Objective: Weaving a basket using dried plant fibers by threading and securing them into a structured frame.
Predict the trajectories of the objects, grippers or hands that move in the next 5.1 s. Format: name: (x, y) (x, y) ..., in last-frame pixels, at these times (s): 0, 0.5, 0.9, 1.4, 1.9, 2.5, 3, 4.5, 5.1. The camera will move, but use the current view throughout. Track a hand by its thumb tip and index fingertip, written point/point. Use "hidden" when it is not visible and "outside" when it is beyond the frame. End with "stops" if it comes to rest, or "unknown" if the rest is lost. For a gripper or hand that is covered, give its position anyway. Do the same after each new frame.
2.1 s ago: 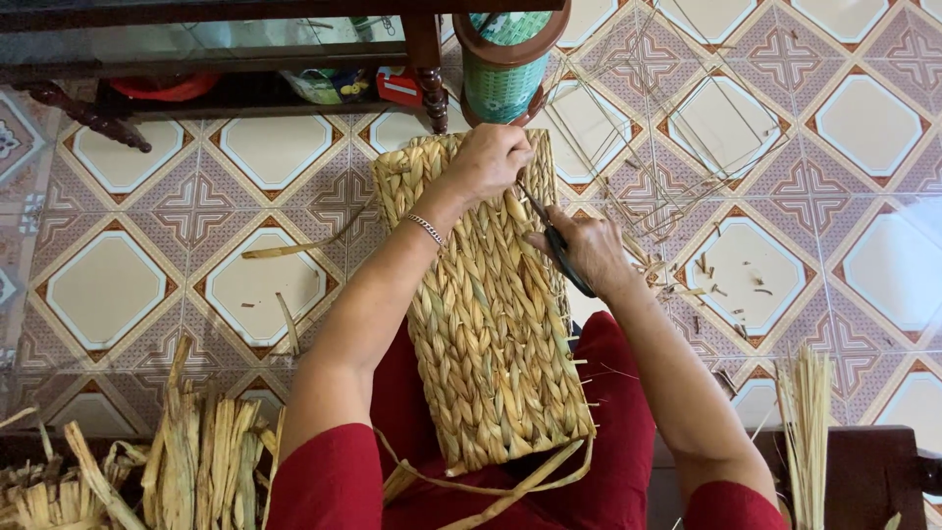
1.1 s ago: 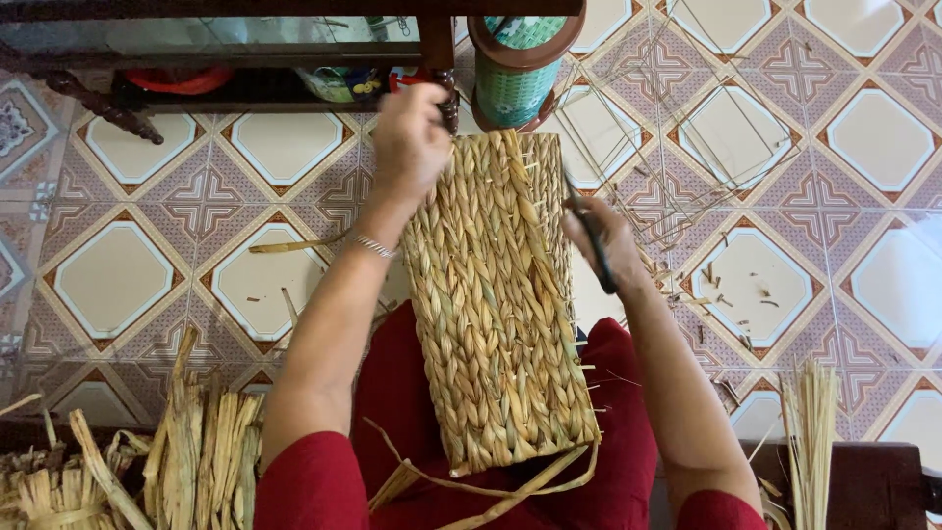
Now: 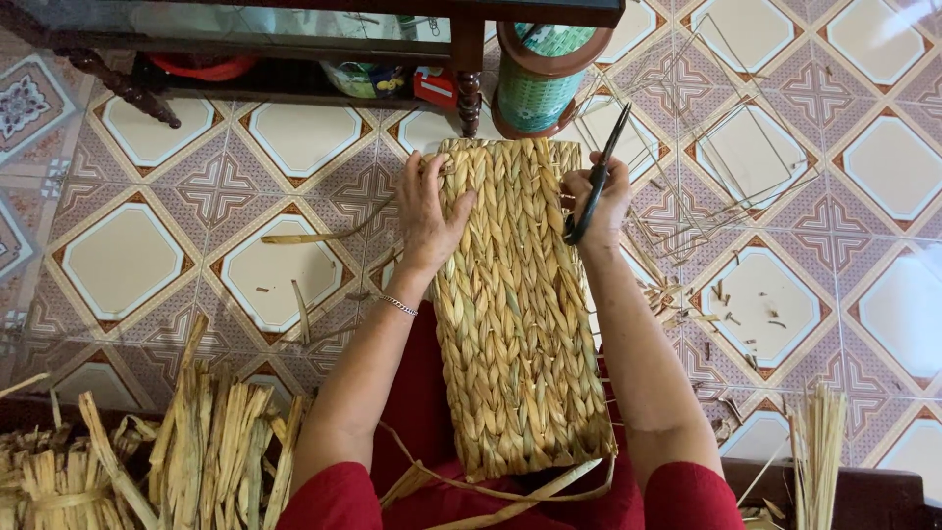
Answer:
woven rectangular basket with yellow rim: (520, 306) (523, 308) (525, 309) (528, 303) (535, 300) (541, 304) (538, 304) (528, 288) (528, 288)
black-handled scissors: (598, 177) (599, 240) (594, 233) (610, 219) (538, 203) (531, 188) (539, 193) (468, 167) (475, 167)
left hand: (472, 194)/(439, 156) (473, 194)/(443, 157) (474, 194)/(443, 157) (447, 169)/(444, 157) (447, 141)/(442, 151) (462, 154)/(468, 153) (483, 159)/(468, 165) (458, 182)/(457, 184) (453, 179)/(453, 183)
right hand: (569, 173)/(592, 157) (599, 209)/(580, 217) (585, 202)/(579, 234) (581, 211)/(606, 196) (512, 222)/(533, 176) (518, 214)/(529, 162) (530, 218)/(535, 165) (484, 199)/(483, 179) (488, 187)/(495, 181)

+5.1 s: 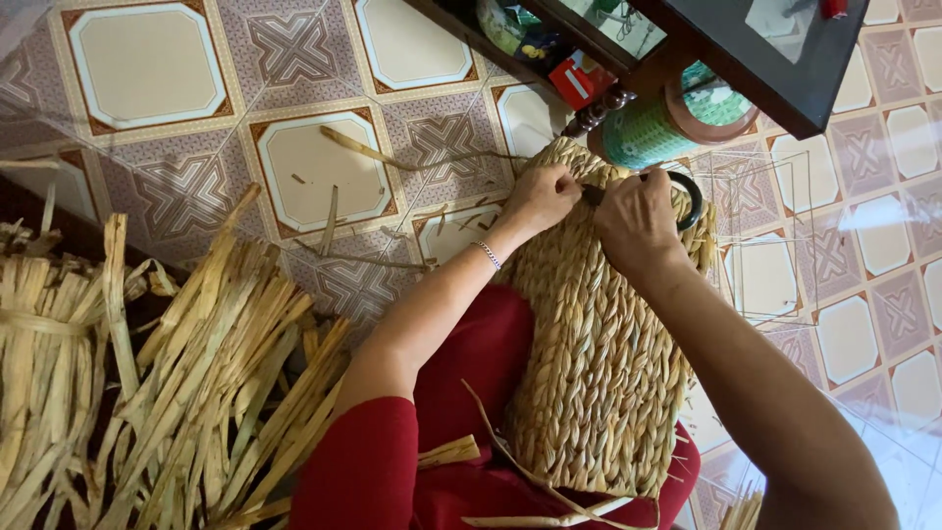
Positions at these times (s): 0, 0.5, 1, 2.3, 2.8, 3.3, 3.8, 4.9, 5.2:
woven rectangular basket with yellow rim: (606, 324) (612, 321) (609, 320) (610, 296) (587, 306) (601, 303) (644, 335) (665, 339) (697, 392)
black-handled scissors: (626, 196) (662, 217) (639, 235) (734, 335) (687, 445) (652, 500) (646, 495) (633, 437) (706, 496)
left hand: (575, 188)/(569, 190) (567, 213)/(571, 215) (577, 209)/(575, 213) (574, 214)/(561, 205) (568, 286)/(549, 234) (591, 282)/(565, 230) (566, 457)/(623, 464) (683, 336)/(723, 300) (691, 369)/(720, 320)
right hand: (626, 219)/(639, 219) (632, 239)/(663, 203) (648, 248)/(648, 225) (714, 329)/(719, 307) (687, 434)/(675, 417) (654, 485)/(652, 461) (652, 489)/(649, 463) (659, 435)/(635, 411) (723, 500)/(712, 458)

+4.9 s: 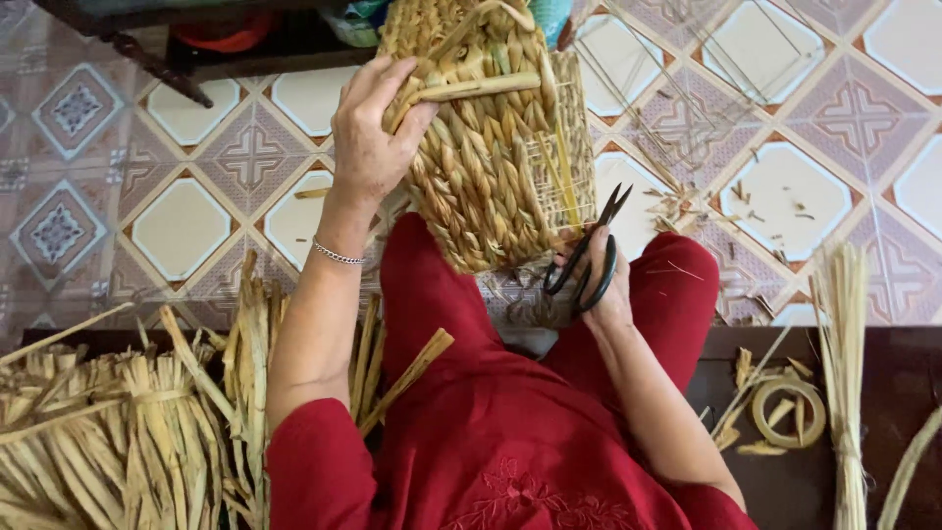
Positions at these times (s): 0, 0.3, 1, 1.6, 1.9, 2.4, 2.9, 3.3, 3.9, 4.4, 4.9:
woven rectangular basket with yellow rim: (478, 132) (463, 136) (416, 201) (407, 194) (411, 190) (417, 190) (483, 143) (501, 184) (488, 191) (499, 220) (498, 219)
black-handled scissors: (592, 250) (622, 236) (473, 352) (585, 214) (590, 180) (577, 164) (664, 219) (629, 308) (619, 225) (624, 187) (610, 179)
left hand: (427, 107)/(407, 58) (386, 109)/(364, 63) (277, 186)/(282, 167) (255, 174)/(266, 160) (258, 184)/(215, 184) (372, 222)/(312, 187) (369, 166)/(380, 134) (398, 164)/(413, 155) (479, 159)/(485, 163) (563, 181)/(564, 190) (565, 186)/(570, 194)
right hand: (604, 231)/(586, 230) (621, 224)/(616, 204) (451, 369)/(469, 292) (566, 217)/(573, 196) (571, 165)/(585, 163) (564, 153)/(566, 155) (652, 207)/(656, 206) (615, 297)/(618, 289) (599, 214)/(599, 232) (603, 168)/(620, 205) (576, 162)/(607, 198)

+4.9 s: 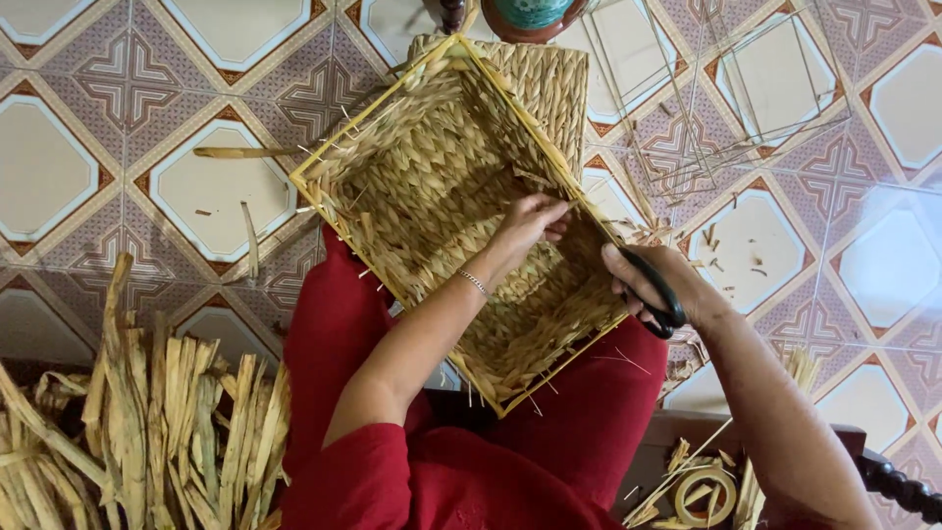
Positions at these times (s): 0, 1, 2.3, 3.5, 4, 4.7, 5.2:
black-handled scissors: (639, 280) (616, 266) (633, 277) (640, 187) (605, 185) (620, 252) (593, 241)
left hand: (564, 205)/(565, 210) (566, 207)/(570, 211) (558, 212)/(555, 198) (566, 204)/(566, 198) (576, 199)/(572, 195) (547, 178)/(545, 180) (544, 177)/(544, 183)
right hand: (606, 246)/(624, 290) (598, 237)/(608, 283) (608, 245)/(618, 285) (614, 157)/(633, 151) (583, 175)/(590, 174) (607, 211)/(589, 233) (570, 207)/(582, 259)

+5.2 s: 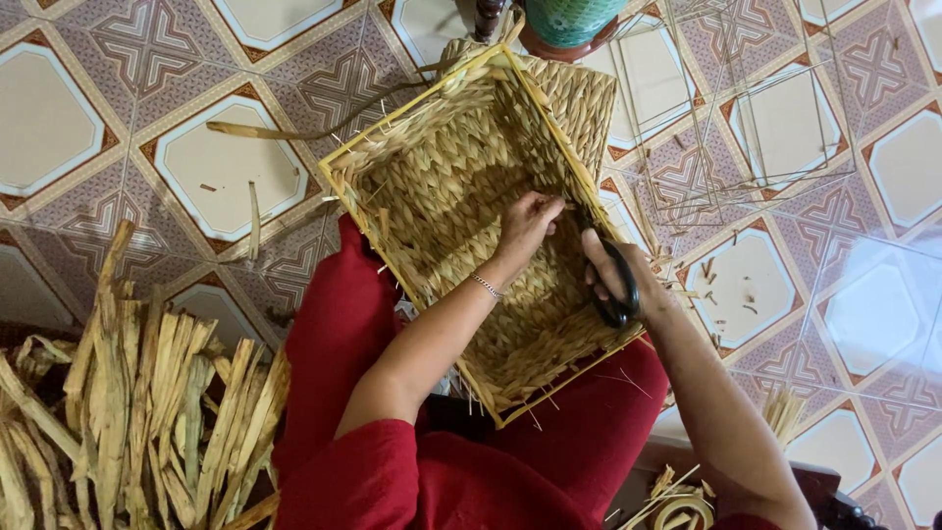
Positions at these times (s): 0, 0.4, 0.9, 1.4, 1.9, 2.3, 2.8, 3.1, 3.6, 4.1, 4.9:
woven rectangular basket with yellow rim: (490, 236) (494, 230) (497, 230) (492, 227) (489, 225) (487, 234) (489, 245) (489, 255) (490, 240) (492, 248) (523, 255)
black-handled scissors: (605, 268) (601, 281) (589, 260) (579, 252) (575, 260) (642, 239) (621, 187) (605, 201) (688, 193) (547, 280) (550, 259)
left hand: (561, 200)/(559, 205) (544, 202)/(541, 188) (556, 198)/(555, 206) (540, 191)/(540, 199) (534, 179)/(531, 170) (536, 189)/(532, 179) (543, 192)/(531, 183) (547, 199)/(533, 184) (522, 212)/(527, 195) (520, 205)/(521, 205) (420, 205)/(426, 203)
right hand: (588, 233)/(591, 284) (578, 253)/(590, 282) (567, 227)/(572, 256) (559, 224)/(567, 241) (555, 236)/(555, 258) (635, 223)/(627, 215) (607, 170)/(607, 191) (589, 180)/(586, 191) (683, 179)/(674, 169) (536, 266)/(544, 260) (545, 261)/(557, 243)

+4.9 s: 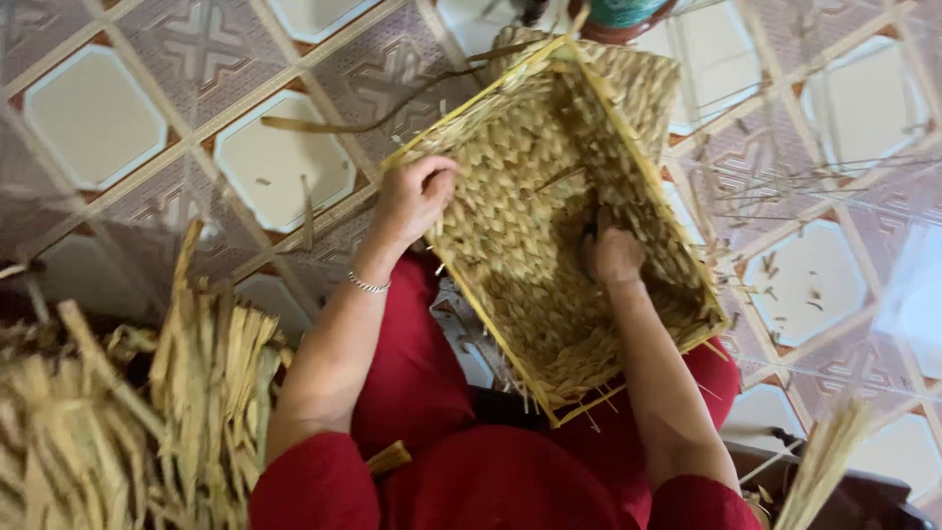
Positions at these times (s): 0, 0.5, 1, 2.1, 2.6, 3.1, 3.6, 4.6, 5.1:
black-handled scissors: (592, 236) (596, 225) (489, 248) (451, 254) (471, 246) (459, 242) (473, 254) (451, 253) (437, 254)
left hand: (451, 178)/(457, 176) (435, 169)/(445, 162) (361, 202)/(373, 203) (382, 201)/(412, 199) (381, 204)/(403, 194) (387, 204)/(419, 202) (385, 206)/(396, 190) stops
right hand: (586, 238)/(600, 219) (591, 218)/(601, 202) (469, 252)/(466, 229) (442, 245)/(445, 245) (445, 246)/(441, 227) (435, 242)/(438, 246) (442, 252)/(438, 234) (433, 245)/(439, 214) (425, 244)/(431, 211)

